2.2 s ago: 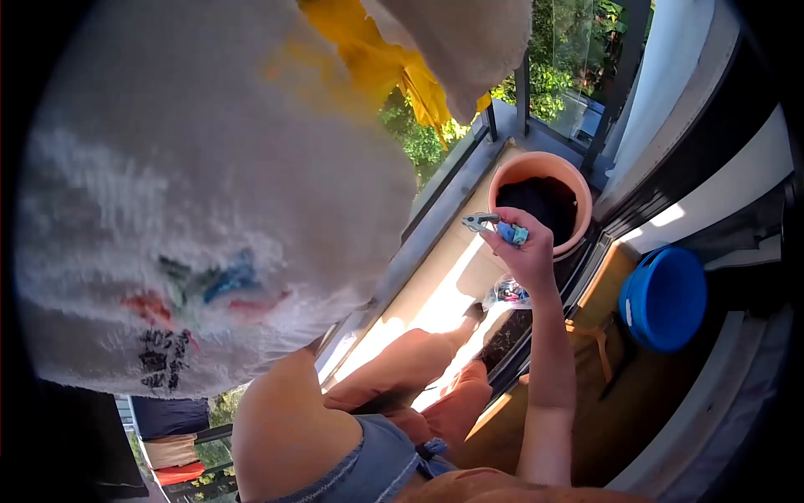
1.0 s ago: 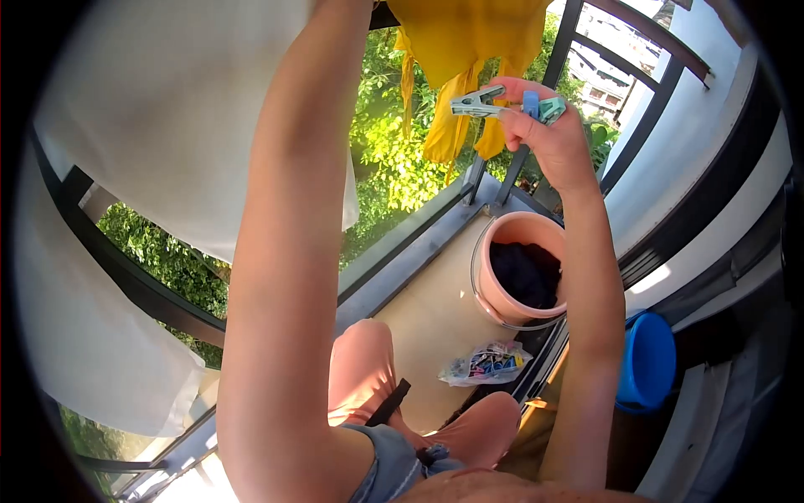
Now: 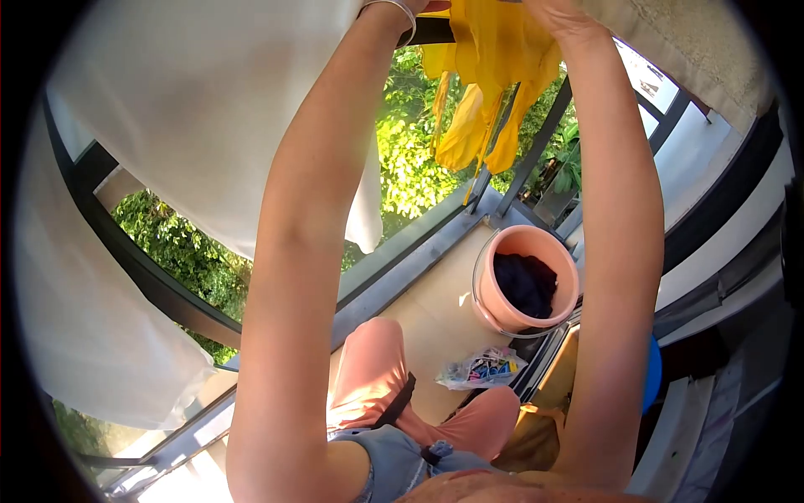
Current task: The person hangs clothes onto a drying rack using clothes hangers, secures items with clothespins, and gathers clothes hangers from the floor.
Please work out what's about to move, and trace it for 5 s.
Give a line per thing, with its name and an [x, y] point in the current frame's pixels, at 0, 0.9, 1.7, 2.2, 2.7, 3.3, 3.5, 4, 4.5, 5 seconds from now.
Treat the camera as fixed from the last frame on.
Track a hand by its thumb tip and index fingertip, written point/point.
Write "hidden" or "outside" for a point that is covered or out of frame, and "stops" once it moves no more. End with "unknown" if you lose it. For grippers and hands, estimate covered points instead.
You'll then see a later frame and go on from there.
blue clothespin: hidden hidden hidden hidden [396, 154] [298, 178] [254, 179] hidden hidden hidden
mint green clothespin: hidden outside [497, 41] [497, 71] [449, 151] [375, 175] [316, 177] hidden hidden hidden
white trousers: hidden [213, 174] [220, 169] [220, 180] [220, 180] [220, 180] [98, 241] [148, 183] [156, 151] [211, 166]

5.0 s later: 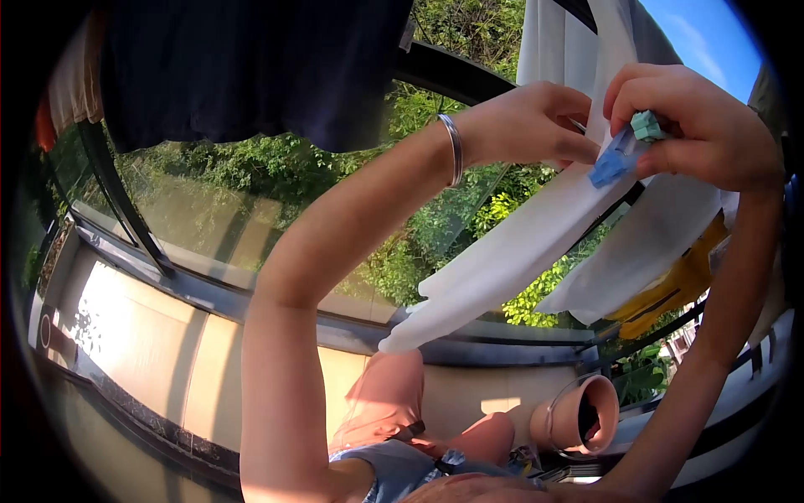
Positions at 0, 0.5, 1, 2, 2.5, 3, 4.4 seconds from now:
blue clothespin: [614, 161] [582, 145] [533, 64] [517, 7] [516, 14] [522, 24] [522, 24]
mint green clothespin: [647, 126] [610, 118] [578, 31] outside outside outside hidden
white trousers: [578, 207] [558, 193] [552, 178] [562, 156] [549, 155] [618, 167] [618, 167]
left hand: [595, 141]/[592, 131] [534, 32]/[519, 32] [499, 5]/[519, 13] [502, 23]/[497, 23] [488, 25]/[490, 21] [457, 3]/[458, 3] [376, 25]/[404, 28]
right hand: [649, 164]/[627, 130] [613, 152]/[604, 127] [593, 72]/[566, 35] outside outside [458, 11]/[452, 21] outside

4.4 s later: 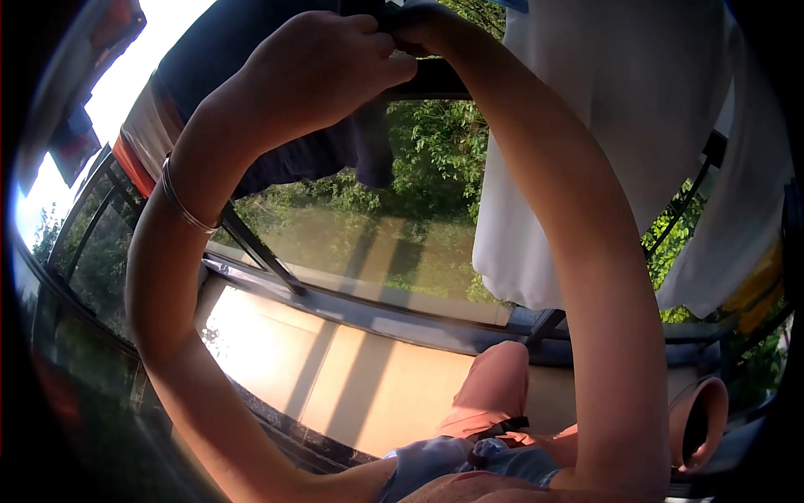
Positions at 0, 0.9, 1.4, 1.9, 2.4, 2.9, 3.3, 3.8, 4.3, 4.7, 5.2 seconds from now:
mint green clothespin: hidden hidden hidden [439, 16] [398, 12] [412, 25] hidden hidden hidden hidden hidden
lime green clothespin: hidden hidden hidden hidden hidden hidden hidden hidden hidden [615, 475] [628, 464]
left hand: [360, 76]/[382, 68] [381, 26]/[403, 22] [403, 13]/[399, 15] [390, 8]/[385, 7] [381, 3]/[378, 2] [397, 2]/outside [433, 8]/outside [633, 343]/[647, 328] [643, 423]/[651, 423] [630, 431]/[636, 431] [627, 425]/[634, 424]
right hand: [362, 31]/[371, 35] [414, 33]/[423, 30] [407, 37]/[430, 35] [445, 38]/[455, 38] [406, 26]/[424, 24] [431, 69]/[427, 16] [697, 251]/[701, 200] [666, 490]/[666, 488] [615, 481]/[618, 478] [616, 480]/[615, 481] [619, 473]/[615, 477]

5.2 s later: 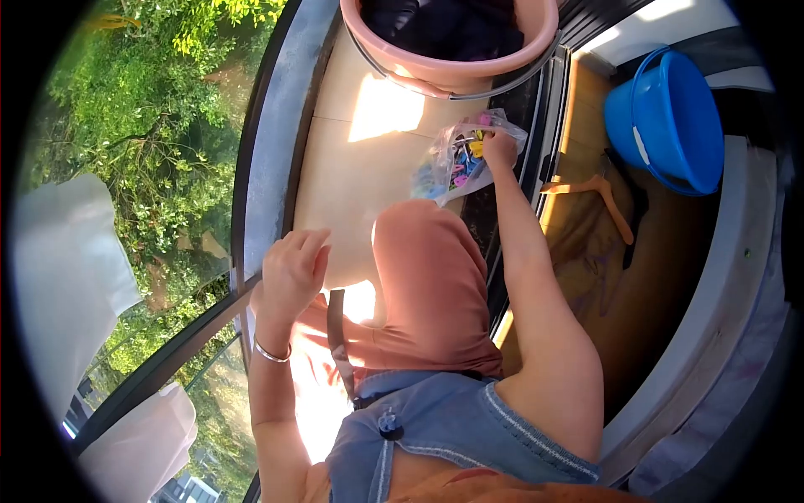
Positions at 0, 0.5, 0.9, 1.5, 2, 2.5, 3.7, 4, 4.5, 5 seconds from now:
yellow clothespin: [476, 148] [425, 197] [227, 351] [269, 474] outside outside outside outside outside outside
lime green clothespin: [460, 146] [409, 170] [325, 356] [279, 475] outside outside outside outside outside outside
left hand: [323, 249]/[325, 235] [286, 288]/[262, 257] [204, 347]/[188, 321] [265, 475]/[268, 467] outside outside unknown
right hand: [486, 132]/[492, 133] [414, 166]/[411, 172] [200, 342]/[194, 336] [263, 478]/[263, 471] outside outside outside outside outside outside

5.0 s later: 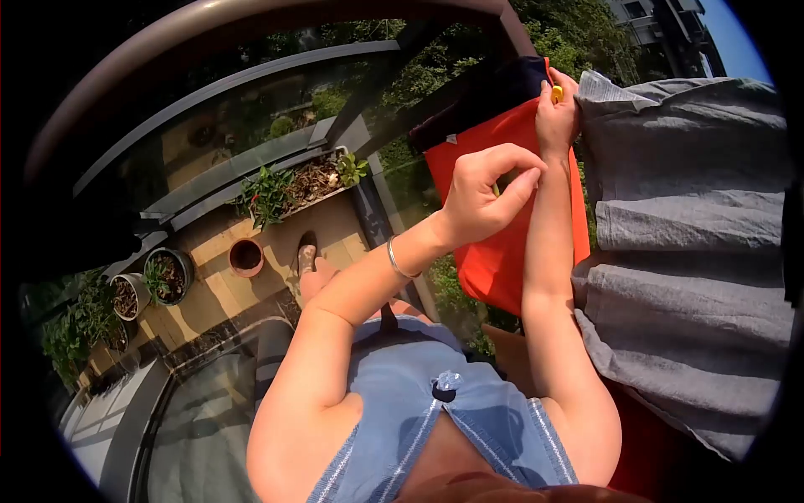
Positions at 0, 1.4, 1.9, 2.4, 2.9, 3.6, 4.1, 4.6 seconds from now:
yellow clothespin: [557, 93] [570, 97] [566, 97] [549, 86] [498, 92] [485, 80] hidden hidden
lime green clothespin: [496, 190] [489, 142] hidden hidden hidden hidden [442, 204] [525, 347]
orange shorts with navy waistband: [502, 220] [532, 234] [527, 228] [519, 211] [516, 208] [504, 196] [526, 284] [526, 284]
left hand: [531, 182]/[540, 175] [502, 140]/[504, 130] [504, 126]/[507, 121] [489, 115]/[490, 114] [485, 108]/[484, 107] [485, 100]/[483, 96] [432, 179]/[451, 177] [525, 316]/[529, 301]
right hand: [542, 81]/[547, 72] [559, 96]/[557, 98] [557, 92]/[557, 96] [539, 92]/[541, 77] [509, 94]/[505, 83] [483, 83]/[480, 68] [443, 212]/[448, 198] [524, 357]/[535, 329]

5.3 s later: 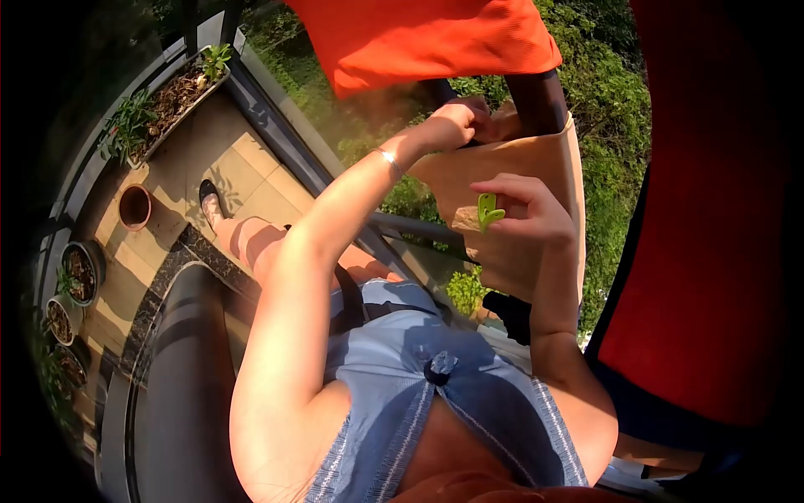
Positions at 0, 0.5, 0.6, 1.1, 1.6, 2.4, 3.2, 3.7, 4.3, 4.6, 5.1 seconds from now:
lime green clothespin: [487, 211] [526, 169] [525, 149] [489, 137] [482, 136] hidden hidden hidden hidden hidden hidden
left hand: [467, 128]/[491, 131] [486, 147]/[484, 141] [484, 140]/[479, 135] [474, 136]/[467, 127] [469, 141]/[468, 134] [650, 289]/[696, 292] [652, 342]/[683, 329] [601, 417]/[621, 418] [588, 426]/[604, 426] [598, 393]/[614, 382] [601, 363]/[605, 357]
right hand: [495, 229]/[476, 190] [538, 187]/[534, 150] [534, 168]/[533, 134] [507, 137]/[505, 128] [493, 129]/[494, 122] [537, 259]/[532, 244] [615, 365]/[613, 369] [565, 402]/[567, 404] [561, 402]/[561, 405] [545, 404]/[545, 405] [432, 417]/[430, 418]

